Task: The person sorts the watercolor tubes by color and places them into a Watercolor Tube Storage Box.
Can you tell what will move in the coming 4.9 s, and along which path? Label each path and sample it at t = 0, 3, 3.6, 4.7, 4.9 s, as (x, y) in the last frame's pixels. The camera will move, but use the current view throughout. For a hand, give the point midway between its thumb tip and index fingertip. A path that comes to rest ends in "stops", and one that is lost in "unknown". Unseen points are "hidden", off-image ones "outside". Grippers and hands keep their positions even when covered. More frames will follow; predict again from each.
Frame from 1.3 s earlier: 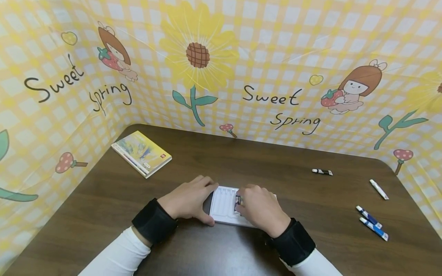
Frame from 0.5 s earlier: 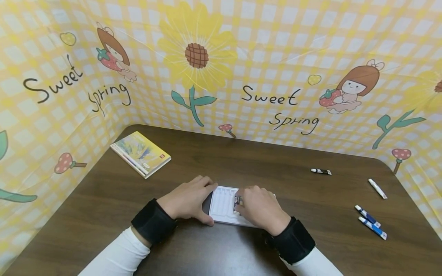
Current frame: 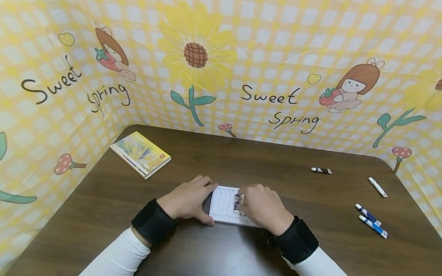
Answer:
dark blue watercolor tube: (368, 215) (371, 210) (372, 209) (331, 194) (317, 190)
right hand: (232, 200) (362, 208) (361, 207) (322, 191) (306, 188)

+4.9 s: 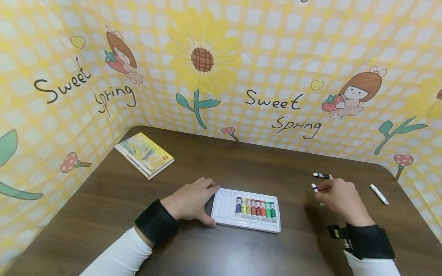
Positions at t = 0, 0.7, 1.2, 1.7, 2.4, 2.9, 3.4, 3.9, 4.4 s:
dark blue watercolor tube: (318, 194) (265, 190) (249, 194) (239, 199) (234, 205) stops
right hand: (307, 192) (256, 190) (240, 194) (230, 198) (228, 197) (227, 201) (227, 202) (229, 200) (244, 194)

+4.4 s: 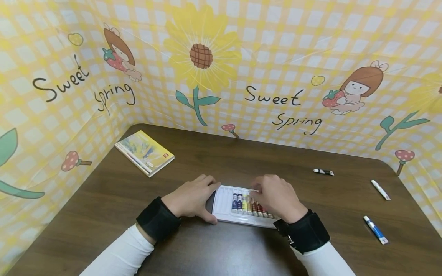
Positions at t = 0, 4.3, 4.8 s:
bright blue watercolor tube: (376, 229) (376, 216) (375, 216)
right hand: (244, 191) (366, 214) (365, 214)

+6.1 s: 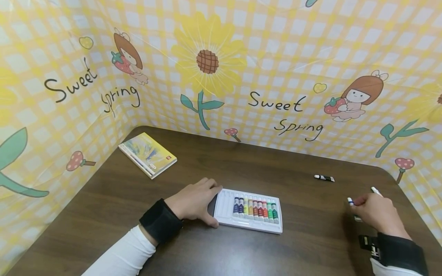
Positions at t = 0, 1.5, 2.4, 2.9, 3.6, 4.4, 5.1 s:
bright blue watercolor tube: (354, 209) (270, 198) (236, 203) (232, 205) stops
right hand: (343, 206) (261, 197) (229, 200) (225, 198) (225, 201) stops

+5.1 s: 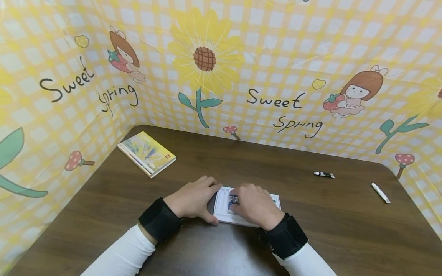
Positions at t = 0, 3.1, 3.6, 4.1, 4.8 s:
white watercolor tube: (381, 192) hidden hidden (367, 188) (345, 177)

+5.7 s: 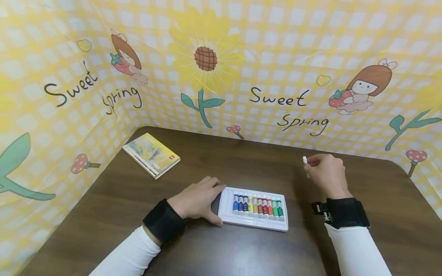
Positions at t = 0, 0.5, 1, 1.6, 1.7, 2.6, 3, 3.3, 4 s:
white watercolor tube: (307, 166) (277, 169) (249, 185) (233, 200) (232, 201) stops
right hand: (298, 163) (269, 166) (240, 183) (224, 195) (223, 196) (224, 200) (224, 201) (224, 201) (231, 191)

